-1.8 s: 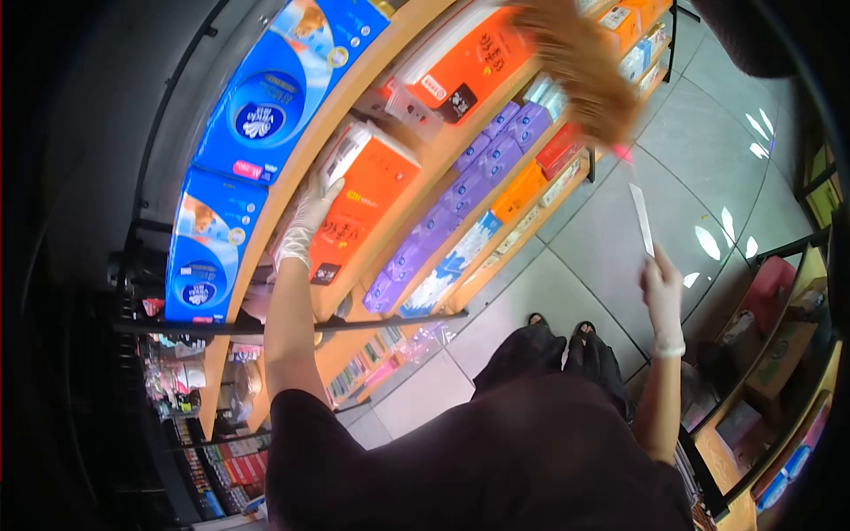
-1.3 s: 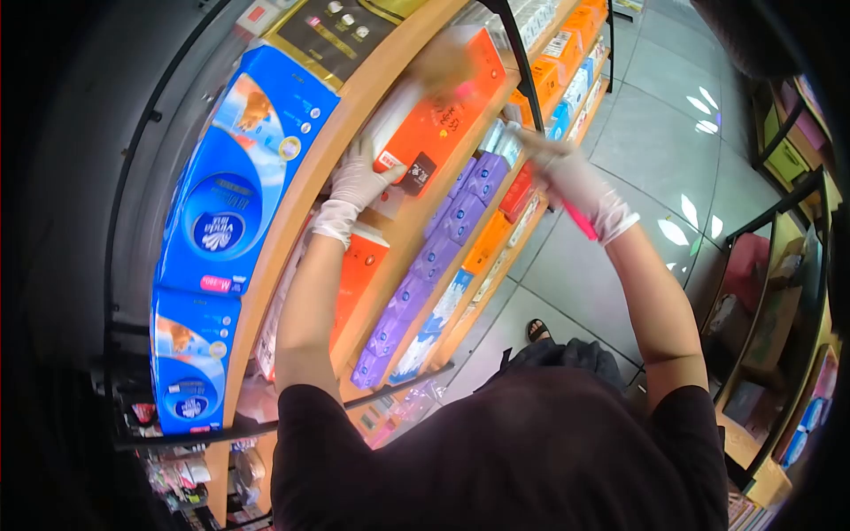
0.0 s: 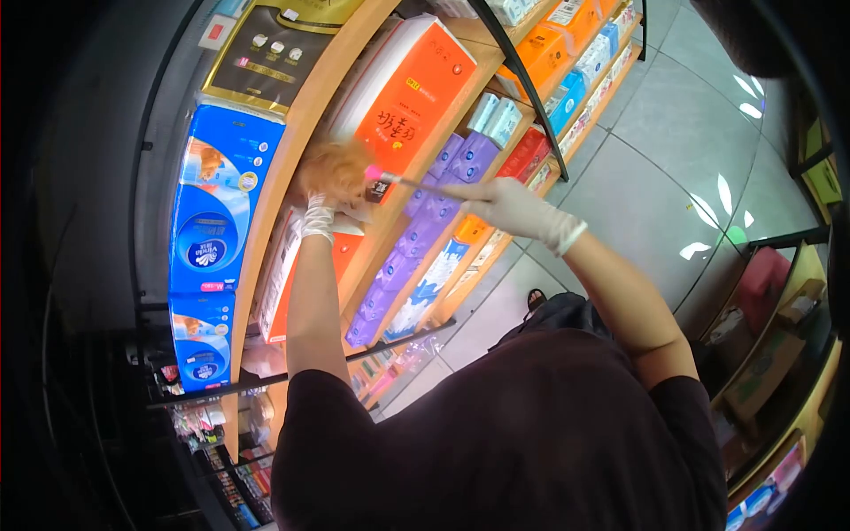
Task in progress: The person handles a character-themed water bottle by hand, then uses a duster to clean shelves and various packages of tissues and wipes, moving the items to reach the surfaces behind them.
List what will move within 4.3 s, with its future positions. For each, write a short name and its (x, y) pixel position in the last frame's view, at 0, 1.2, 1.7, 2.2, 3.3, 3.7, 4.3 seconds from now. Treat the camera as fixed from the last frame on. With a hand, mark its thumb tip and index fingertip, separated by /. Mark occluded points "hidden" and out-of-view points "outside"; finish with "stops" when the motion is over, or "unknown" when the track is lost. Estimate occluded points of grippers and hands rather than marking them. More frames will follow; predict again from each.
brown feather duster: (348, 173) (448, 209) (443, 213) (419, 232) (379, 310) (436, 347) (401, 345)
purple tissue pack: (373, 313) (373, 313) (373, 312) (369, 313) (435, 428) (436, 424) (419, 394)
left hand: (363, 168)/(334, 141) (381, 340)/(355, 339) (377, 325)/(350, 306) (373, 319)/(351, 312) (432, 437)/(415, 427) (431, 435)/(417, 424) (410, 409)/(394, 396)
right hand: (471, 195)/(455, 176) (494, 277)/(496, 262) (478, 295)/(482, 285) (465, 295)/(469, 284) (415, 331)/(412, 321) (498, 359)/(495, 350) (466, 362)/(469, 356)

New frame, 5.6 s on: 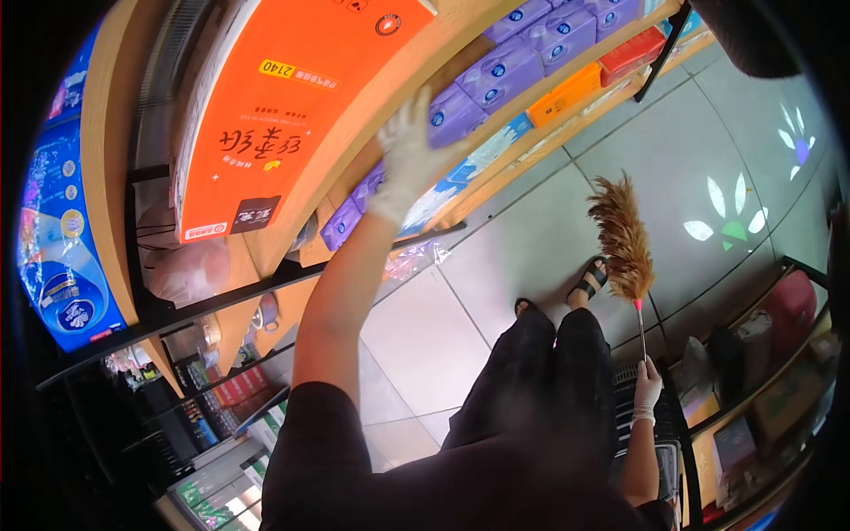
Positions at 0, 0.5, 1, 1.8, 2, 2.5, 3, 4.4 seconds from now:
brown feather duster: (627, 259) (679, 219) (434, 134) (519, 175) (488, 128) (544, 236) (644, 254) (659, 263)
purple tissue pack: (481, 90) (479, 113) (480, 295) (446, 258) (439, 256) (525, 225) (516, 231) (470, 103)
left hand: (467, 148)/(421, 88) (501, 126)/(472, 86) (492, 311)/(463, 277) (470, 261)/(446, 231) (469, 266)/(446, 233) (531, 246)/(521, 221) (550, 230)/(531, 201) (484, 117)/(454, 83)
right hand: (642, 362)/(646, 356) (677, 353)/(673, 341) (526, 190)/(524, 177) (592, 303)/(591, 292) (563, 236)/(563, 228) (592, 377)/(597, 366) (614, 385)/(615, 379) (620, 370)/(617, 361)

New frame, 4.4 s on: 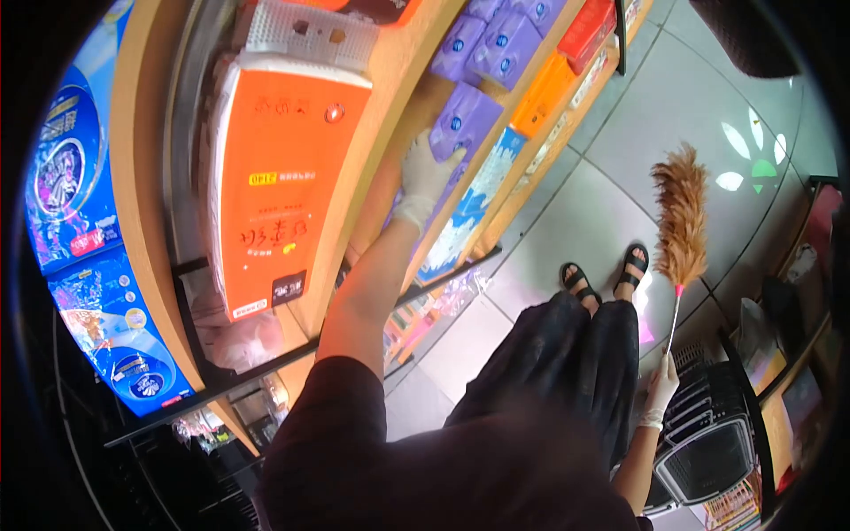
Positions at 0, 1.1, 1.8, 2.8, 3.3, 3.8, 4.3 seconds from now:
brown feather duster: (680, 236) (686, 214) (669, 223) (697, 216) (677, 201) (684, 171) (712, 174)
purple tissue pack: (454, 139) (461, 119) stops
purple tissue pack: (461, 40) (416, 106) (412, 150) outside (440, 102) (417, 132) (417, 132)
purple tissue pack: (518, 32) (518, 32) (518, 32) (518, 32) (518, 32) (518, 32) outside
left hand: (463, 153)/(427, 129) (402, 121)/(376, 102) (407, 173)/(393, 160) outside/(486, 3) (426, 107)/(402, 97) (516, 53)/(463, 16) (550, 19)/outside
right hand: (666, 357)/(662, 349) (680, 328)/(674, 322) (666, 339)/(659, 331) (689, 328)/(683, 321) (676, 321)/(674, 312) (678, 309)/(674, 299) (702, 312)/(699, 303)

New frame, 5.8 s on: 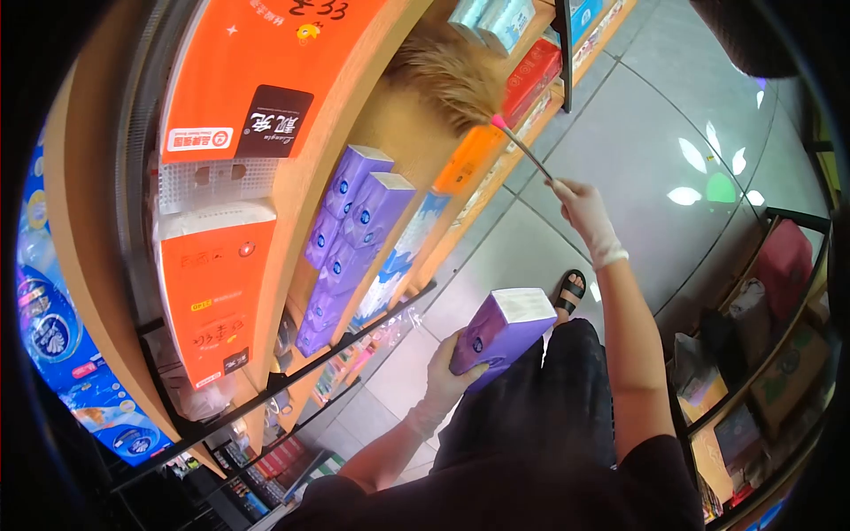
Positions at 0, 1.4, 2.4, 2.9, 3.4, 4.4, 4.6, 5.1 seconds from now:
brown feather duster: (462, 90) (605, 211) (661, 178) (688, 184) (672, 179) (491, 27) (547, 44) (558, 67)
purple tissue pack: (499, 339) (627, 152) (459, 86) (451, 86) (455, 91) stops
pair of light blue tissue packs: (491, 19) (491, 19) (491, 19) (491, 19) (491, 19) (574, 200) (577, 201) (586, 122)
left hand: (486, 365)/(463, 331) (612, 144)/(615, 150) (463, 116)/(428, 90) (452, 110)/(416, 88) (508, 29)/outside (572, 235)/(557, 165) (574, 236)/(558, 168) (585, 164)/(557, 84)
right hand: (553, 184)/(547, 188) (649, 357)/(655, 348) (682, 302)/(677, 297) (692, 303)/(684, 298) (686, 303)/(678, 298) (601, 86)/(597, 89) (642, 168)/(633, 169) (671, 200)/(666, 202)

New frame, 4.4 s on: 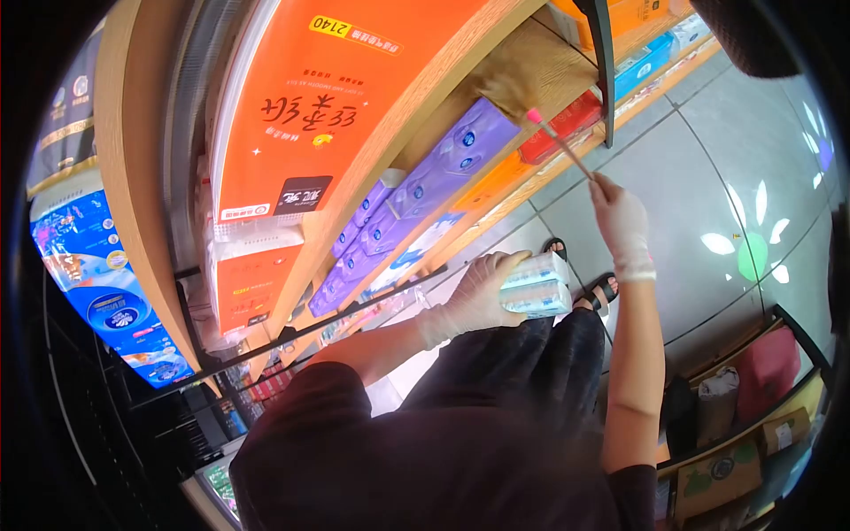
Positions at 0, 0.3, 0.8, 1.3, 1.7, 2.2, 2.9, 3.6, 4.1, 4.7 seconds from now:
brown feather duster: (515, 100) (577, 114) (576, 146) (665, 291) (683, 274) (638, 254) (708, 289) hidden hidden (816, 181)
pair of light blue tissue packs: (534, 285) (536, 287) (555, 233) (592, 229) (611, 226) (614, 225) (545, 90) (527, 83) stops
left hand: (519, 314)/(527, 256) (521, 315)/(528, 258) (544, 269)/(542, 196) (587, 254)/(592, 204) (604, 249)/(609, 210) (621, 251)/(622, 206) (551, 113)/(515, 65) (553, 112)/(500, 44) (739, 91)/(724, 20) (698, 154)/(696, 148)
right hand: (601, 189)/(602, 185) (620, 265)/(616, 260) (632, 305)/(632, 301) (615, 405)/(611, 403) (617, 402)/(613, 397) (618, 394)/(619, 391) (636, 389)/(636, 380) (786, 292)/(792, 272) unknown

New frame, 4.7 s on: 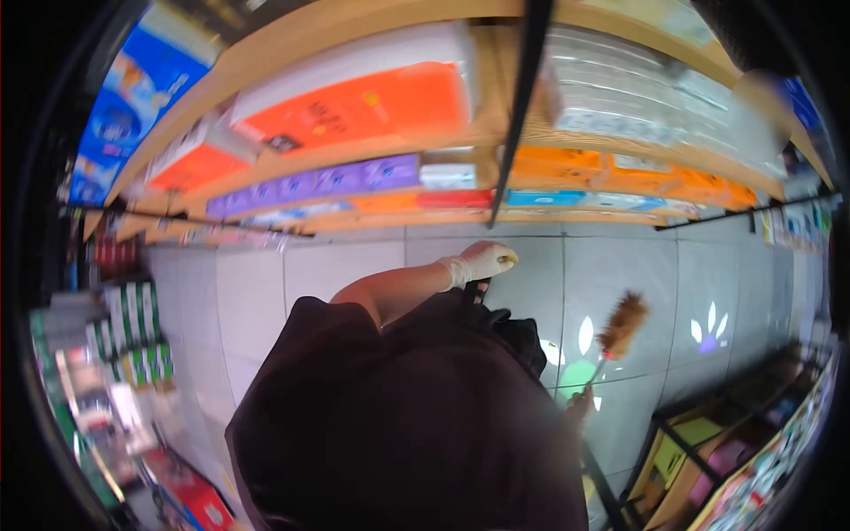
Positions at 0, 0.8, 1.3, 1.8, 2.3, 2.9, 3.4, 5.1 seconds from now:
brown feather duster: (619, 335) (487, 254) (415, 226) (345, 227) (301, 223) (277, 220) (295, 221) (369, 297)
left hand: (510, 264)/(513, 261) (386, 366)/(389, 365) (341, 355)/(343, 351) (325, 360)/(330, 358) (309, 347)/(314, 347) (285, 344)/(291, 349) (296, 318)/(299, 320) (274, 252)/(270, 251)
right hand: (591, 385)/(584, 384) (532, 329)/(532, 320) (452, 295)/(452, 287) (380, 277)/(383, 273) (352, 257)/(354, 248) (289, 260)/(293, 254) (302, 251)/(308, 248) (365, 323)/(371, 330)

